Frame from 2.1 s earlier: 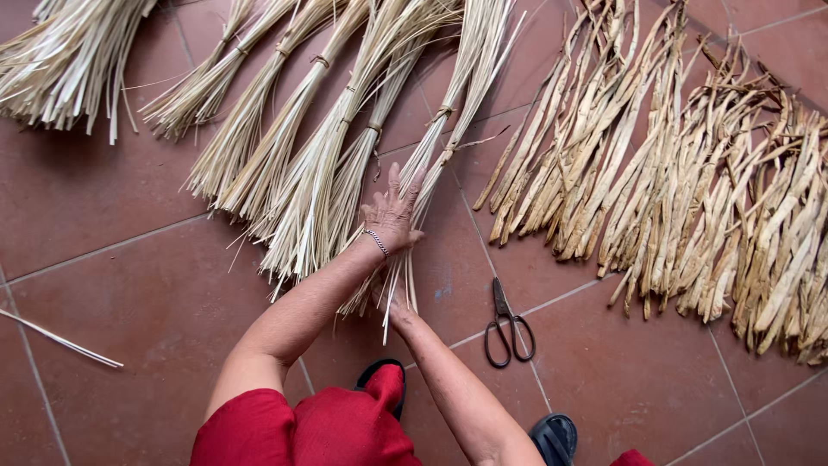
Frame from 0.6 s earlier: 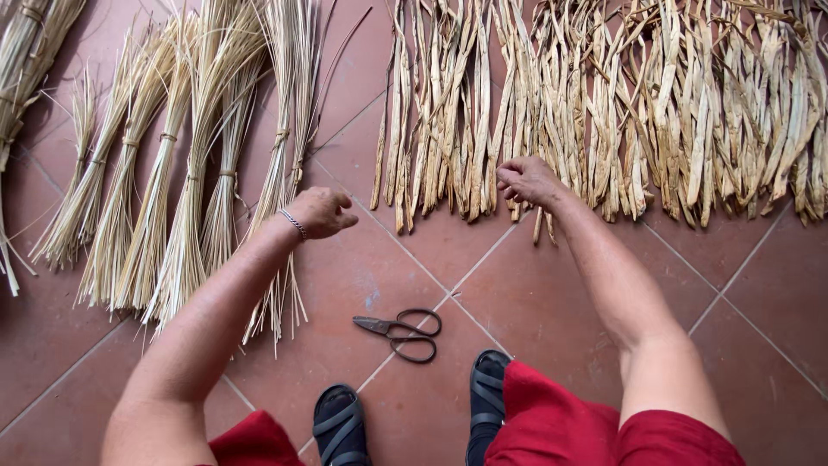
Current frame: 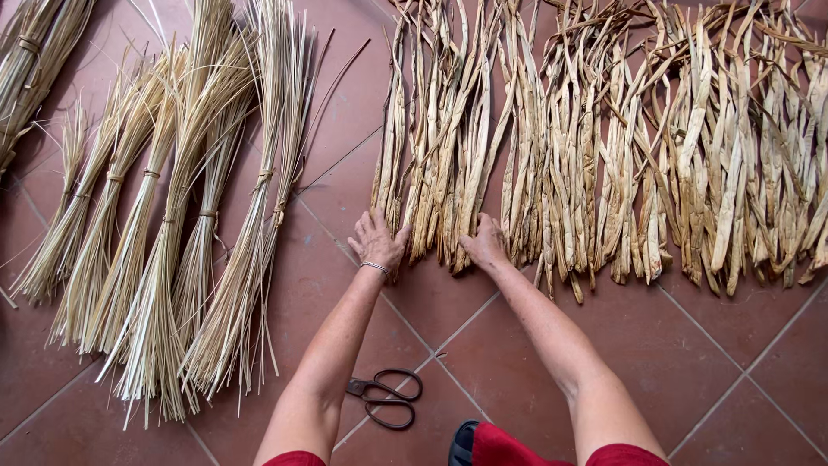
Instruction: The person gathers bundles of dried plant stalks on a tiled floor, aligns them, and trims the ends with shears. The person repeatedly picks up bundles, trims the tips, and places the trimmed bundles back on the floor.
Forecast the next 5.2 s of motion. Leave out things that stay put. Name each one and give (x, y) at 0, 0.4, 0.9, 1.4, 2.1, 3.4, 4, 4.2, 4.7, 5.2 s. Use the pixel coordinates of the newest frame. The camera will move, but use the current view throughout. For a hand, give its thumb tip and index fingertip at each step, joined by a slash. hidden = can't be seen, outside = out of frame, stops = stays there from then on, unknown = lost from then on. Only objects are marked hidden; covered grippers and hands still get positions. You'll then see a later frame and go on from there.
bunch of flat tan dried stalks: (437, 136) (428, 147) (422, 159) (435, 168) (465, 198) (416, 212) (321, 125) (374, 172) (383, 185) (364, 184)
left hand: (414, 221)/(376, 193) (444, 228)/(418, 210) (415, 260)/(405, 249) (449, 316)/(418, 265) (439, 280)/(423, 278) (424, 302)/(423, 286) (293, 191)/(290, 140) (342, 246)/(344, 205) (369, 247)/(343, 231) (379, 248)/(367, 238)
right hand: (452, 231)/(478, 203) (421, 249)/(419, 224) (494, 238)/(518, 234) (416, 255)/(432, 239) (458, 265)/(455, 265) (436, 267)/(414, 281) (430, 274)/(419, 285) (431, 273)/(420, 285) (406, 238)/(422, 241) (354, 212)/(368, 199)

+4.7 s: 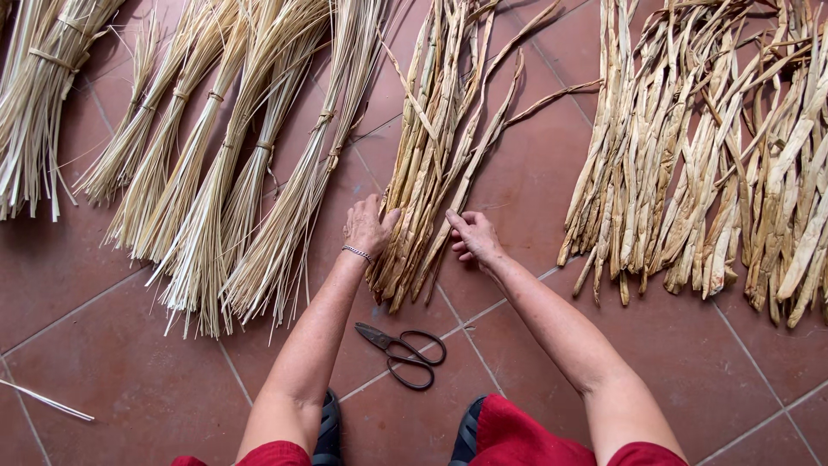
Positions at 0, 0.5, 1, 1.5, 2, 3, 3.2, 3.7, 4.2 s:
bunch of flat tan dried stalks: (433, 149) (415, 142) (432, 144) (436, 149) (439, 148) (443, 148) (432, 144) (420, 134) (412, 142)
bunch of flat tan dried stalks: (615, 149) (615, 149) (615, 149) (615, 149) (615, 149) (615, 149) (638, 156) (623, 156) (552, 185)
left hand: (406, 211)/(382, 190) (416, 213)/(404, 201) (377, 169)/(371, 162) (429, 209)/(414, 204) (427, 204)/(412, 203) (480, 260)/(487, 232) (455, 241)/(456, 214) (436, 236)/(442, 207) (530, 223)/(524, 213)
right hand: (446, 208)/(459, 214) (398, 171)/(413, 161) (475, 149)/(493, 152) (483, 178)/(505, 183) (485, 180)/(507, 166) (561, 206)/(636, 184) (557, 207)/(637, 181) (574, 207)/(629, 179) (513, 244)/(544, 215)

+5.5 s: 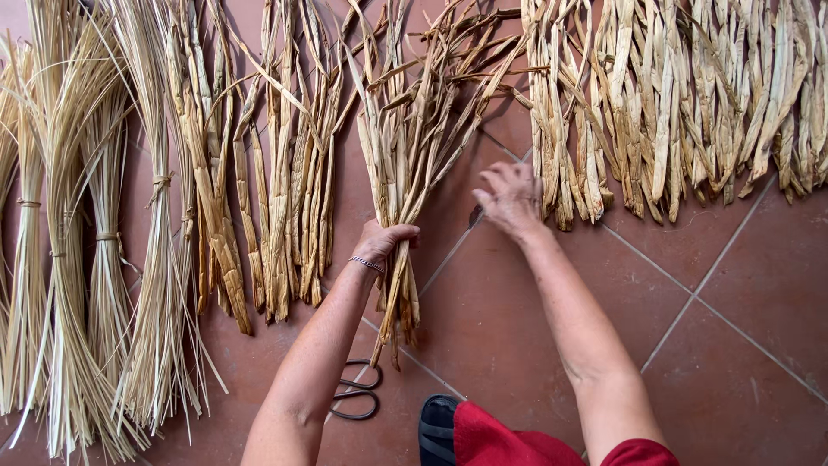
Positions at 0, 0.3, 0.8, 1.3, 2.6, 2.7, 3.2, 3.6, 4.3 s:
bunch of flat tan dried stalks: (404, 175) (378, 102) (329, 192) (380, 254) (406, 157) (403, 151) (403, 146) (405, 242) (399, 292)
bunch of flat tan dried stalks: (567, 116) (572, 105) (590, 120) (570, 145) stops
left hand: (413, 228)/(410, 226) (386, 163)/(380, 151) (350, 236)/(339, 227) (382, 331)/(377, 294) (402, 245)/(383, 193) (402, 235)/(389, 192) (408, 252)/(392, 191) (338, 311)/(407, 231) (370, 393)/(371, 373)
right hand: (474, 195)/(480, 179) (531, 162)/(545, 132) (545, 173)/(536, 158) (430, 225)/(373, 222) (382, 223)/(381, 190) (378, 213)/(381, 180) (367, 205)/(367, 177) (399, 199)/(383, 188) (472, 179)/(432, 159)

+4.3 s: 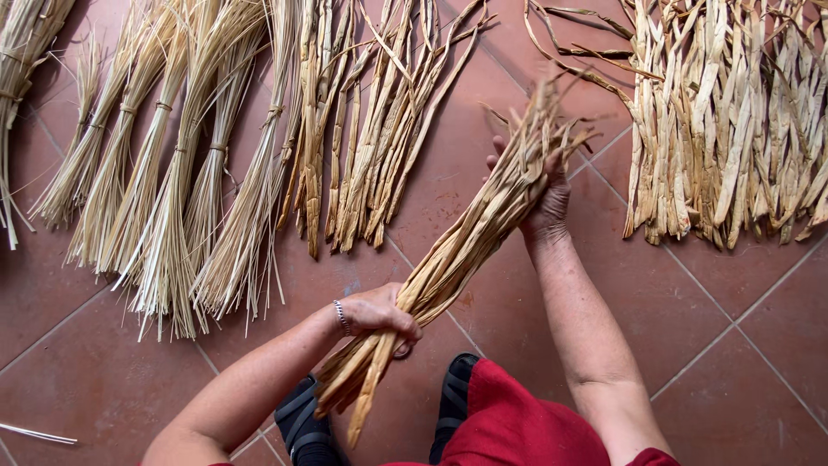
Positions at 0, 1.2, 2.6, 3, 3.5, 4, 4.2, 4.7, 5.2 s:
bunch of flat tan dried stalks: (466, 246) (465, 132) (471, 137) stops
left hand: (415, 335)/(417, 321) (434, 178)/(430, 194) (408, 211)/(398, 207) (448, 227)/(442, 226) (468, 248)/(455, 234) (468, 234)/(465, 234) (463, 231)/(463, 220) (459, 228)/(463, 219) (471, 241)/(471, 229)
right hand: (558, 155)/(519, 137) (443, 212)/(445, 202) (505, 183)/(510, 185) (497, 212)/(502, 203) (481, 249)/(487, 249) (486, 199)/(487, 193) (488, 203)/(484, 200) (469, 225)/(470, 234) (465, 238)/(472, 243)

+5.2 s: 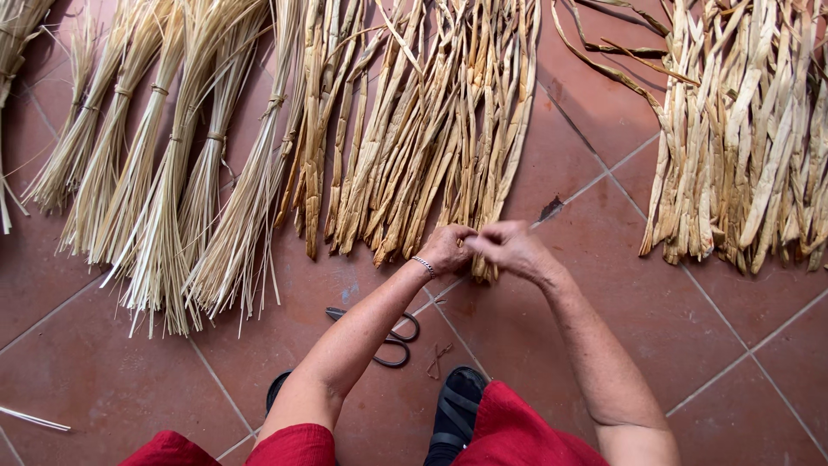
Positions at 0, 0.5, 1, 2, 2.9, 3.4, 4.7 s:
bunch of flat tan dried stalks: (360, 129) (365, 115) (351, 119) (337, 119) (334, 118) (344, 117) (346, 123)
black metal shears: (386, 335) (386, 335) (386, 335) (386, 335) (386, 335) (372, 323) (381, 319)
left hand: (477, 246)/(478, 232) (427, 167)/(429, 136) (412, 177)/(403, 143) (375, 205)/(362, 198) (367, 205)/(361, 201) (339, 193)/(330, 181) (312, 218)/(304, 216)
right hand: (471, 246)/(477, 250) (456, 157)/(454, 126) (460, 171)/(460, 137) (404, 265)/(378, 255) (409, 277)/(382, 264) (394, 330)/(373, 321) (416, 318)/(390, 306)

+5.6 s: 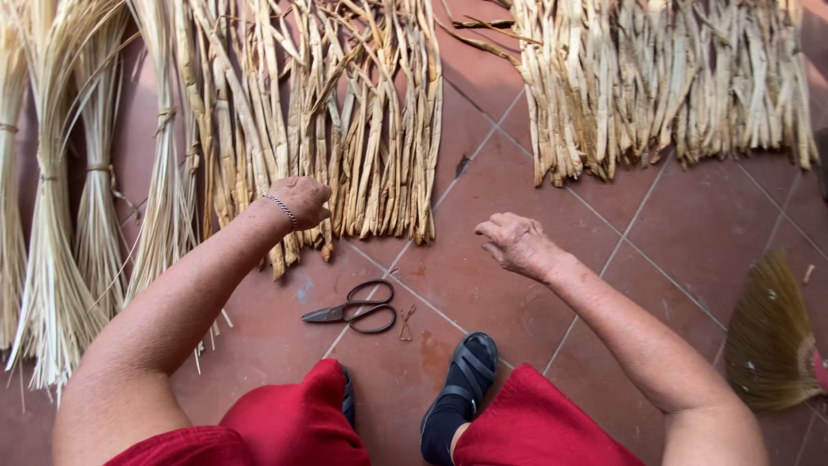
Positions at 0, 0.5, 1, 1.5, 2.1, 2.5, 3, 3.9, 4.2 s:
bunch of flat tan dried stalks: (559, 84) (559, 84) (559, 84) (559, 84) (531, 82) (533, 79) (532, 76) (519, 104) (513, 106)
left hand: (329, 215)/(318, 206) (305, 155)/(296, 149) (213, 233)/(203, 228) (373, 276)/(362, 267) (394, 327)/(382, 319) (397, 334)/(384, 325) (421, 311)/(407, 304) (505, 168)/(491, 169) (490, 174)/(485, 172)
right hand: (486, 247)/(482, 233) (458, 193)/(452, 178) (493, 192)/(502, 166) (514, 139)/(569, 121) (491, 144)/(542, 110) (495, 143)/(536, 113) (505, 138)/(530, 108) (506, 141)/(503, 132) (533, 137)/(532, 115)

